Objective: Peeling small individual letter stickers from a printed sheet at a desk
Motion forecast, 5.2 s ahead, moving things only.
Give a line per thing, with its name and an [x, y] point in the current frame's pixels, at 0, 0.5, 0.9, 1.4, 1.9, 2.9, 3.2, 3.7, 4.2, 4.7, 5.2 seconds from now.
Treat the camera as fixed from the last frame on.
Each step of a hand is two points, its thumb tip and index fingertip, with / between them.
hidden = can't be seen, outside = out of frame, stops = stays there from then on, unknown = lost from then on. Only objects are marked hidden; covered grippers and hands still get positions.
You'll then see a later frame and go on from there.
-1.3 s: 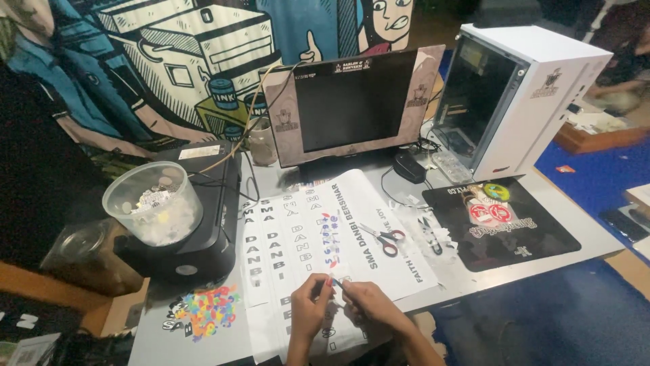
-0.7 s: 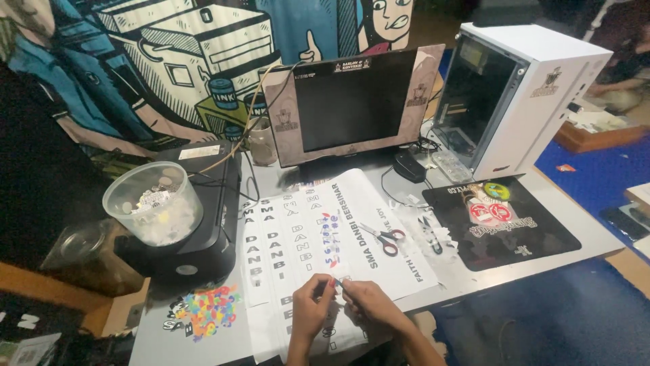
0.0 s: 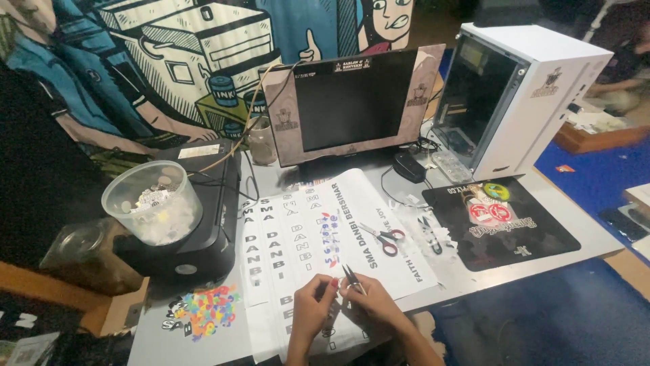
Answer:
left hand: [338, 281]/[340, 289] [337, 282]/[339, 288] [336, 282]/[337, 288] [339, 285]/[342, 289] [339, 284]/[342, 286] [324, 276]/[328, 282] [325, 276]/[328, 282] [330, 278]/[331, 286] stops
right hand: [339, 288]/[340, 291] [339, 288]/[343, 293] [340, 288]/[343, 291] [345, 280]/[347, 287] [343, 283]/[345, 288] [340, 286]/[337, 296] [339, 288]/[335, 300] [339, 286]/[346, 301] stops

